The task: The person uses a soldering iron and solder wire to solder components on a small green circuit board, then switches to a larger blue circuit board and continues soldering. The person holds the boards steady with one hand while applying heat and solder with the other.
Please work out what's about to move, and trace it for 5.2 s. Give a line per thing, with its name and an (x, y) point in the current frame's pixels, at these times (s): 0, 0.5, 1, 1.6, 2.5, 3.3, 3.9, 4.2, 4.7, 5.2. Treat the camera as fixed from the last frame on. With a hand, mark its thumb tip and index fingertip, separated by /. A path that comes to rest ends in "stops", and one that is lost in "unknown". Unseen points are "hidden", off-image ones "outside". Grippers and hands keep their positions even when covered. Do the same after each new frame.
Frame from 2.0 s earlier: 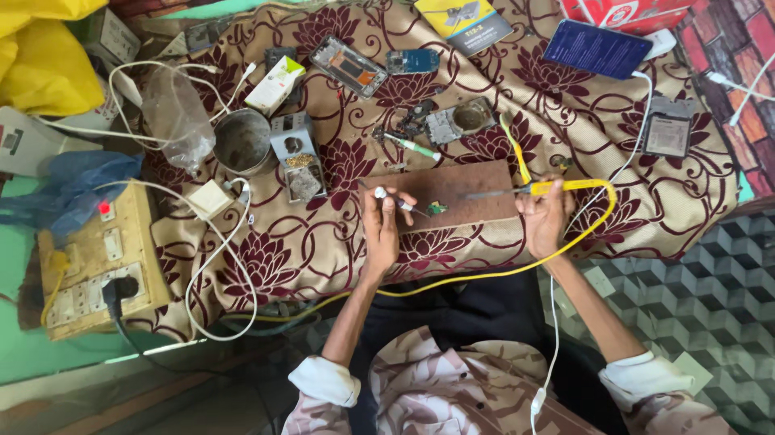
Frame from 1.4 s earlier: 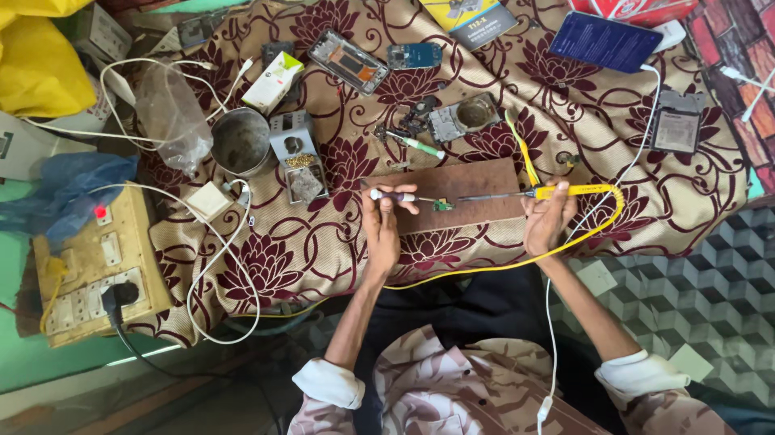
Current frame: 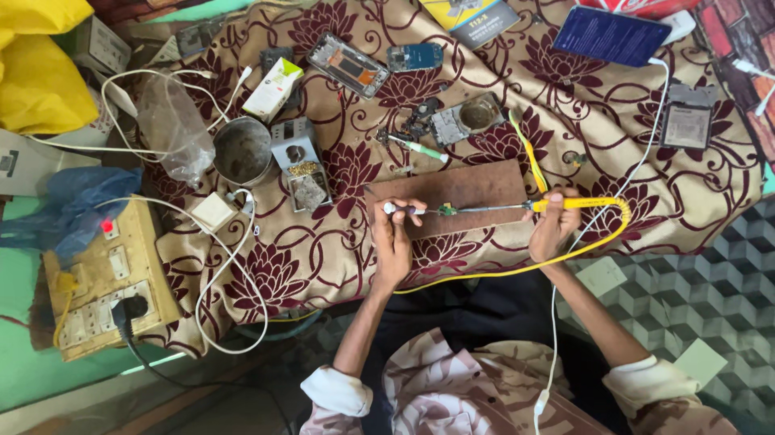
small screwdriver with white cap: (409, 210) (410, 212) (411, 212) (409, 214) (397, 213) stops
left hand: (399, 208)/(406, 205) (400, 211)/(407, 206) (401, 213)/(406, 207) (403, 212)/(406, 210) (386, 214)/(393, 210) (389, 214)/(394, 210) (383, 218)/(388, 214) (385, 218)/(390, 212) stops

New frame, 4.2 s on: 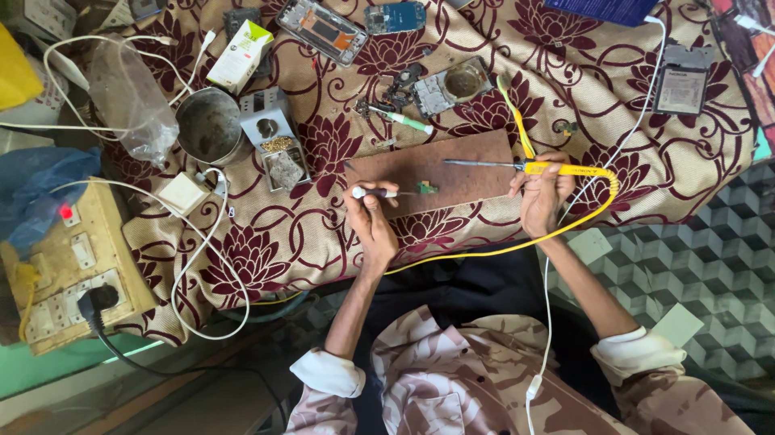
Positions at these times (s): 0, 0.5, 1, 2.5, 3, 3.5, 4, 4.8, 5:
yellow soldering iron: (529, 167) (523, 167) (524, 167) (515, 178) (512, 178) (512, 179) (517, 179) (519, 184) (515, 186)
left hand: (369, 195)/(374, 188) (373, 197)/(378, 190) (373, 195)/(378, 190) (374, 195)/(379, 187) (374, 195)/(378, 188) (380, 196)/(383, 190) (382, 194)/(386, 187) stops
right hand: (556, 165)/(540, 160) (540, 169)/(531, 161) (542, 167)/(530, 156) (531, 169)/(523, 172) (528, 174)/(516, 170) (528, 174)/(519, 173) (533, 171)/(524, 171) (531, 174)/(527, 177) (526, 177)/(526, 180)

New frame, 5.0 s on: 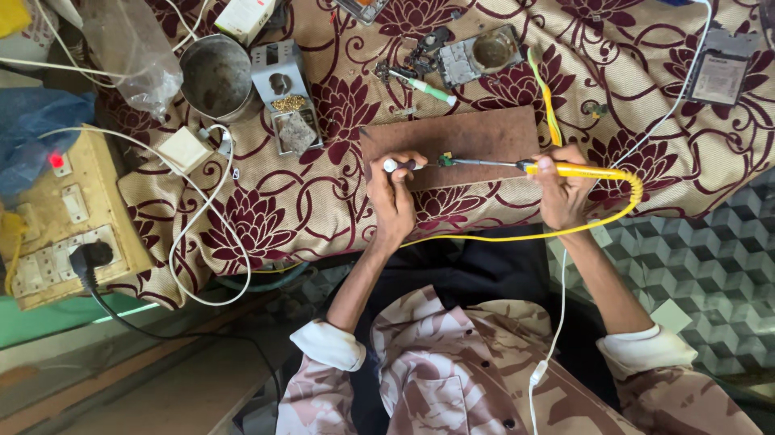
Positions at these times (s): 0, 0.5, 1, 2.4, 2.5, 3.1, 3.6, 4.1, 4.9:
yellow soldering iron: (532, 168) (512, 166) (498, 167) (567, 149) (562, 151) (544, 166) (542, 169) (546, 169) (548, 163)
right hand: (544, 159)/(543, 163) (511, 156)/(520, 165) (492, 153)/(512, 174) (598, 140)/(576, 139) (592, 144)/(574, 143) (565, 163)/(556, 159) (560, 163)/(557, 161) (565, 163)/(560, 160) (569, 164)/(564, 157)

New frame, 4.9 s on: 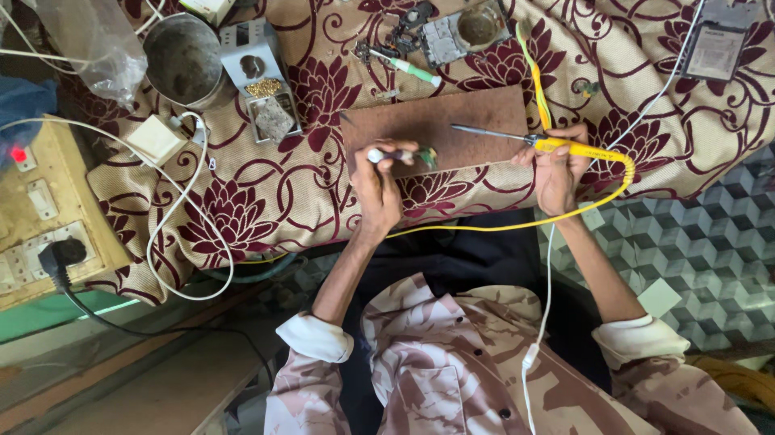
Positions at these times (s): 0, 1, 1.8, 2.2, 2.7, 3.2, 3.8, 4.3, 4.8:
yellow soldering iron: (539, 144) (539, 141) (533, 141) (535, 140) (536, 137) (537, 138) (535, 132) (534, 125) (532, 144)
small screwdriver with white cap: (395, 155) (404, 141) (386, 125) (382, 134) (388, 146) (385, 147) (391, 143) (395, 137) (397, 144)
small green circuit board: (427, 157) (437, 139) (430, 132) (432, 136) (433, 141) stops
left hand: (384, 157)/(392, 150) (394, 140)/(404, 135) (374, 128)/(379, 121) (370, 140)/(374, 130) (376, 147)/(381, 140) (375, 148)/(379, 141) (381, 147)/(385, 138) (382, 139)/(391, 134) (387, 146)/(392, 140)
right hand: (560, 144)/(555, 137) (567, 140)/(553, 135) (559, 140)/(546, 134) (559, 139)/(548, 133) (562, 136)/(550, 133) (563, 132)/(552, 130) (558, 130)/(545, 125) (555, 122)/(541, 119) (555, 137)/(543, 132)

